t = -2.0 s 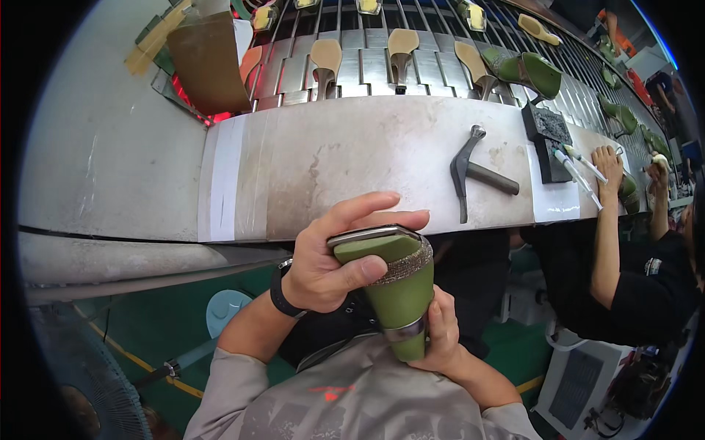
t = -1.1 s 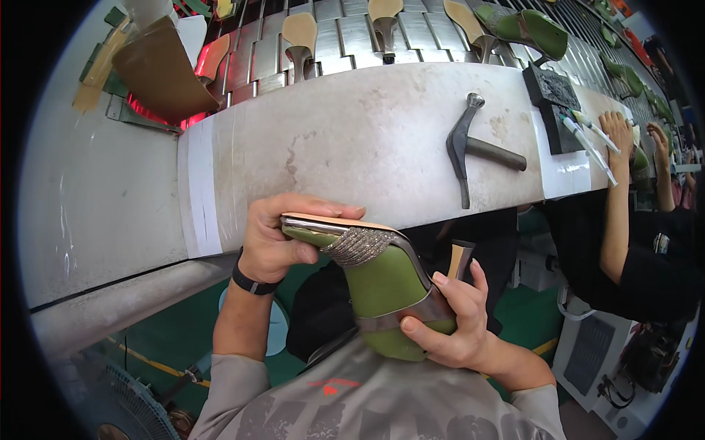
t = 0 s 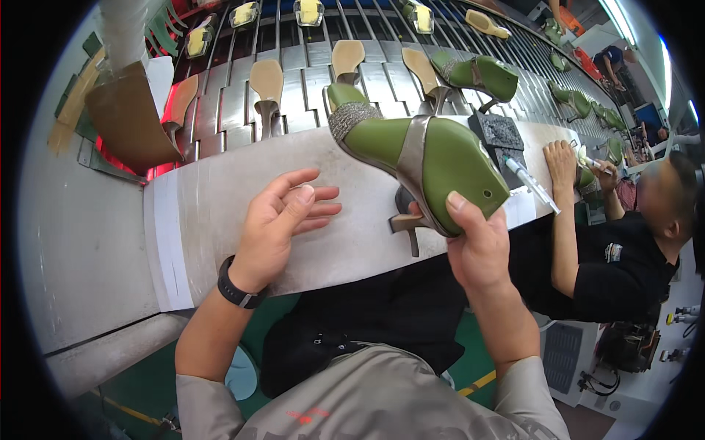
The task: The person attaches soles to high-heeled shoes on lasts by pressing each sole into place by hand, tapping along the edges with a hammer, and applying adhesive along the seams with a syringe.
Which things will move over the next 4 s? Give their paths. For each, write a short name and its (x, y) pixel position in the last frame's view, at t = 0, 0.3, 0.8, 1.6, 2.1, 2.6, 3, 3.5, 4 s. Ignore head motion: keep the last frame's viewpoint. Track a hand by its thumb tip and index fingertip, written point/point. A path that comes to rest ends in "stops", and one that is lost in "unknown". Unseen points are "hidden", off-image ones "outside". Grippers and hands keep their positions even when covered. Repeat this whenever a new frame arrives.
high-heeled sandal on green last: (416, 159) (322, 258) (335, 347) (334, 342) (337, 347) (340, 231) (346, 51) (342, 62) (342, 62)
cobbler's hammer: (405, 201) (405, 201) (435, 303) (431, 309) (421, 219) stops
tan sole with metallic heel: (424, 75) (424, 75) (424, 75) (424, 75) (424, 75) (424, 75) (424, 75) (440, 71) outside
left hand: (305, 181)/(315, 169) (302, 230)/(326, 210) (344, 324)/(359, 300) (351, 324)/(361, 302) (347, 320)/(357, 299) (278, 204)/(311, 190) (297, 211)/(315, 204) (368, 203)/(366, 185) (356, 221)/(357, 197)
right hand: (449, 199)/(439, 165) (409, 331)/(390, 295) (402, 299)/(406, 272) (408, 330)/(394, 315) (431, 224)/(428, 201) (362, 301)/(386, 234) (340, 59)/(355, 55) (450, 96)/(450, 91) (452, 5)/(462, 12)

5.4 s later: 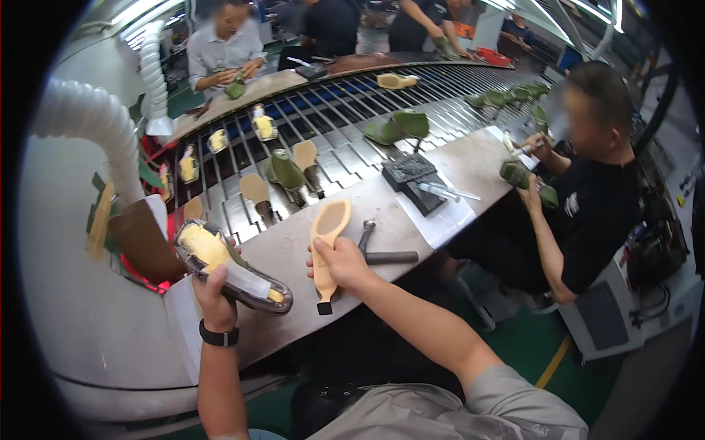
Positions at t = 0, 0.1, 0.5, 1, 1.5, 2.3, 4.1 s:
tan sole with metallic heel: (327, 247) (326, 222) (309, 228) (310, 240) (336, 256) (340, 307) (327, 305)
sandal upper on green last: (231, 269) (234, 271) (252, 278) (292, 287) (246, 291) (228, 285) (322, 301)
left hand: (219, 263)/(218, 236) (207, 254)/(227, 236) (209, 253)/(236, 238) (211, 253)/(241, 235) (226, 254)/(249, 236) (216, 262)/(241, 238) (316, 322)/(308, 245)
right hand: (321, 236)/(313, 246) (317, 230)/(320, 240) (334, 199)/(327, 204) (302, 236)/(309, 260) (350, 305)/(350, 294) (347, 339)/(340, 343) (332, 328)/(324, 335)

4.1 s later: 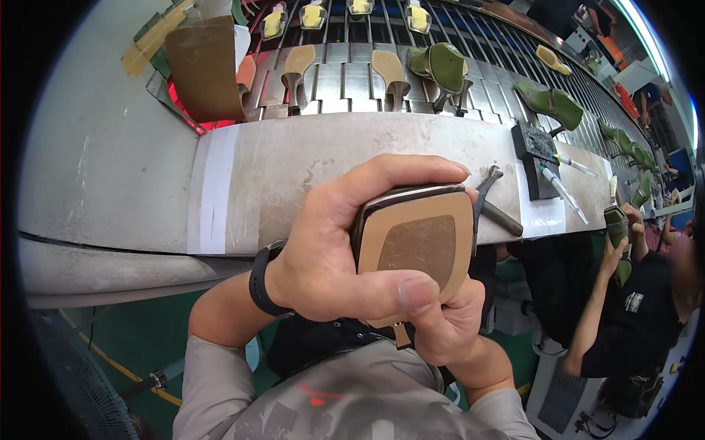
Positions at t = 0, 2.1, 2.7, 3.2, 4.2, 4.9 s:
tan sole with metallic heel: (414, 251) (454, 183) (352, 206) (304, 310) (439, 200) (389, 248)
sandal upper on green last: (363, 214) (415, 177) (366, 225) (331, 259) (377, 196) (353, 218)
left hand: (425, 295)/(444, 159) (450, 236)/(454, 145) (353, 301)/(378, 190) (343, 348)/(317, 239) (362, 193)/(377, 182) (330, 120)/(381, 163)
right hand: (405, 285)/(385, 287) (445, 218)/(415, 213) (400, 259)/(406, 250) (345, 312)/(370, 299) (467, 193)/(417, 175) (415, 268)/(376, 262)

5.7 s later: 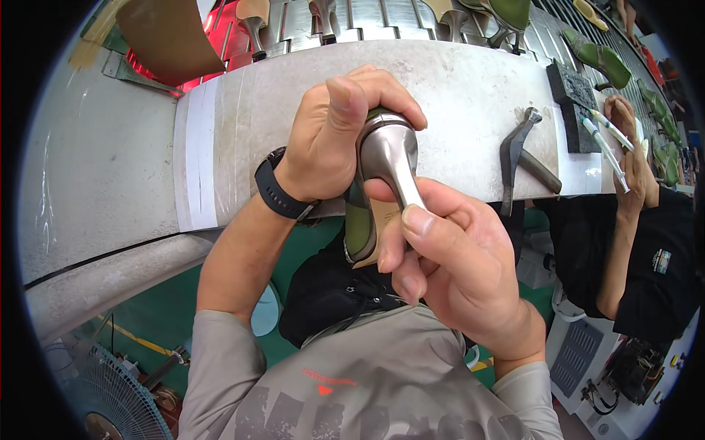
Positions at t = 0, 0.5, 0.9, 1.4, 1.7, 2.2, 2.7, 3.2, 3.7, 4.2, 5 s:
tan sole with metallic heel: (388, 192) (412, 166) (425, 167) (430, 160) (433, 164) (435, 175) (434, 172) (404, 146) (389, 168) (383, 189) (402, 195)
sandal upper on green last: (361, 198) (376, 177) (386, 179) (386, 176) (391, 175) (392, 180) (391, 181) (388, 114) (387, 136) (375, 132) (392, 133)
left hand: (333, 84)/(412, 122) (421, 32)/(424, 82) (441, 58)/(431, 83) (423, 43)/(441, 78) (447, 41)/(446, 77) (446, 42)/(449, 78) (450, 46)/(449, 76) (372, 181)/(367, 105) (376, 188)/(375, 131) (383, 191)/(371, 141) (399, 190)/(412, 136)
right hand: (410, 202)/(372, 193) (425, 112)/(429, 154) (433, 96)/(448, 130) (409, 122)/(430, 117) (408, 121)/(424, 121) (412, 138)/(421, 114) (409, 149)/(420, 105) (409, 144)/(412, 93) (393, 170)/(397, 116) (407, 158)/(409, 124) (429, 171)/(424, 123)

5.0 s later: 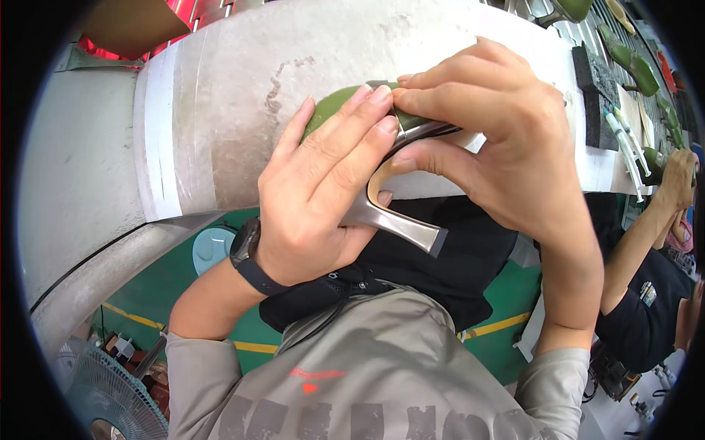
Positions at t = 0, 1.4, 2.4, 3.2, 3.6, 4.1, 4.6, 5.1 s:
cobbler's hammer: hidden (540, 176) (479, 224) (535, 225) (548, 196) (566, 157) (586, 85) (576, 157)
tan sole with metallic heel: (380, 187) (429, 135) (438, 125) (465, 150) (482, 126) (478, 112) (483, 120) (472, 75)
sandal upper on green last: (369, 104) (424, 88) (439, 86) (449, 117) (469, 111) (460, 113) (468, 123) (448, 77)
left hand: (379, 175)/(396, 111) (441, 118)/(429, 41) (431, 67)/(427, 51) (454, 138)/(480, 52) (447, 136)/(497, 42) (450, 145)/(484, 42) (453, 153)/(491, 46) (461, 117)/(474, 17)
right hand: (417, 156)/(414, 94) (529, 155)/(532, 113) (428, 211)/(436, 165) (503, 206)/(530, 172) (514, 190)/(532, 149) (544, 160)/(534, 119) (568, 69)/(538, 58) (532, 140)/(518, 109)

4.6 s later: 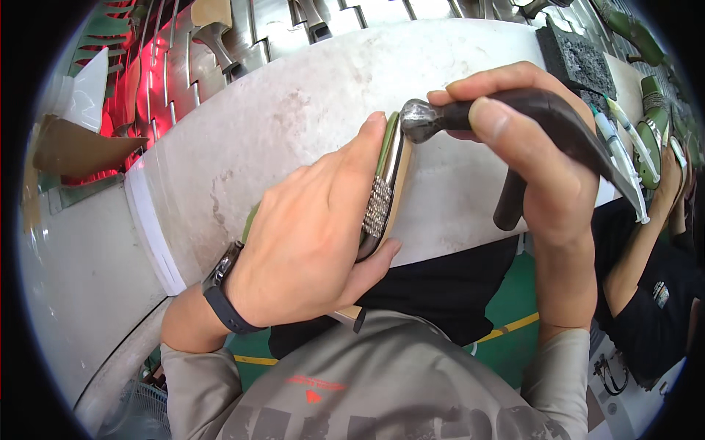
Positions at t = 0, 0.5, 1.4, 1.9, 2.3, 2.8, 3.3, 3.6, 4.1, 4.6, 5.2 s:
cobbler's hammer: (534, 121) (484, 252) outside (408, 401) (423, 361) (418, 353) (387, 400) (420, 347) (426, 317) (423, 276) (415, 272)
tan sole with metallic heel: (393, 203) (362, 162) (398, 378) (337, 296) (339, 254) (337, 240) (344, 244) (341, 250) (340, 251) (340, 240) (347, 238)
sandal upper on green last: (372, 214) (333, 177) (271, 329) (284, 280) (288, 246) (288, 239) (291, 234) (288, 244) (288, 247) (294, 241) (300, 242)
left hand: (376, 234)/(383, 108) (359, 213)/(350, 78) (400, 335)/(399, 408) (371, 308)/(291, 312) (364, 286)/(314, 279) (339, 270)/(319, 279) (363, 271)/(314, 279) (341, 272)/(322, 277) (353, 299)/(309, 307) (333, 303)/(319, 321) (338, 314)/(326, 324)
right hand: (494, 110)/(461, 92) (419, 250)/(412, 202) outside (375, 388)/(376, 378) (396, 355)/(395, 333) (375, 359)/(379, 307) (360, 379)/(353, 368) (371, 354)/(386, 302) (420, 317)/(405, 283) (405, 281)/(389, 262) (383, 292)/(386, 262)

